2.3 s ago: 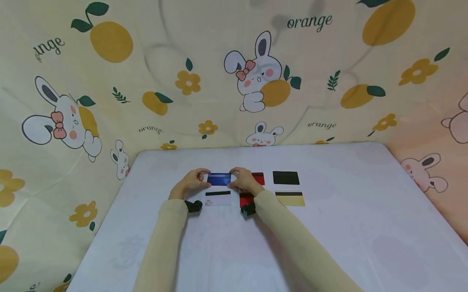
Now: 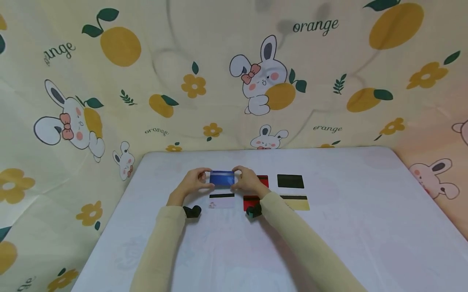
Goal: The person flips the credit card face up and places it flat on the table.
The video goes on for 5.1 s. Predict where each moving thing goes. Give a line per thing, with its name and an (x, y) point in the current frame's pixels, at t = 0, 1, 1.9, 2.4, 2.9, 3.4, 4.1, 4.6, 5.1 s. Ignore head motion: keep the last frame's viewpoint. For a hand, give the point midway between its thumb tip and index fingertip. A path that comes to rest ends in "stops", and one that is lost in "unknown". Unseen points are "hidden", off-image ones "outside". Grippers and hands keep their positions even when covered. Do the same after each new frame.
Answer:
left hand: (217, 179) (216, 177) (226, 178) (230, 180) (230, 180) (231, 180) (230, 177) (227, 176) (226, 174)

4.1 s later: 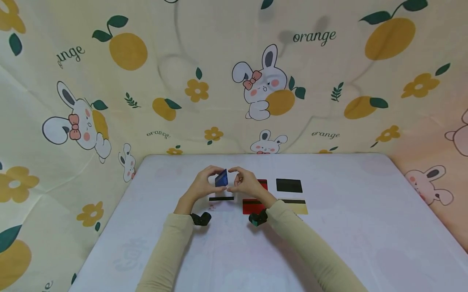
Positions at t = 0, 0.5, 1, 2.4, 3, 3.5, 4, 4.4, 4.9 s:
left hand: (230, 180) (228, 178) (226, 177) (228, 174) (225, 171) (224, 171) (222, 173) (219, 175) (219, 176)

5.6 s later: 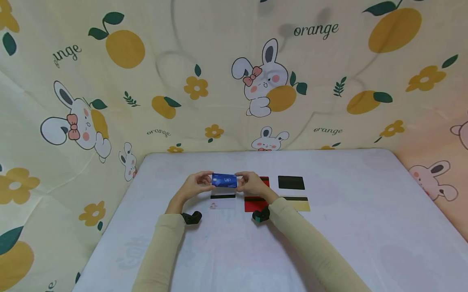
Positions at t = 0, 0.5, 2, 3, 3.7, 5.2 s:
left hand: (219, 180) (218, 182) (219, 184) (219, 184) (219, 184) (218, 195)
right hand: (239, 182) (238, 183) (238, 183) (239, 184) (238, 184) (238, 192)

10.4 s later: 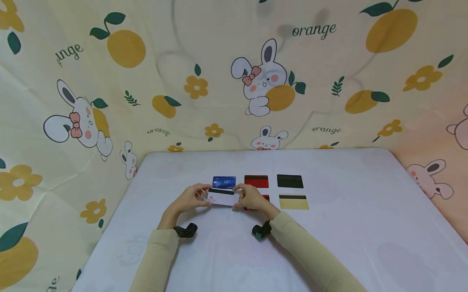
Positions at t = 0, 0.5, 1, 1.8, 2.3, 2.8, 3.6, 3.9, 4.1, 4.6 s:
left hand: (216, 196) (216, 195) (217, 194) (220, 194) (223, 194) (228, 195) (232, 196) unknown

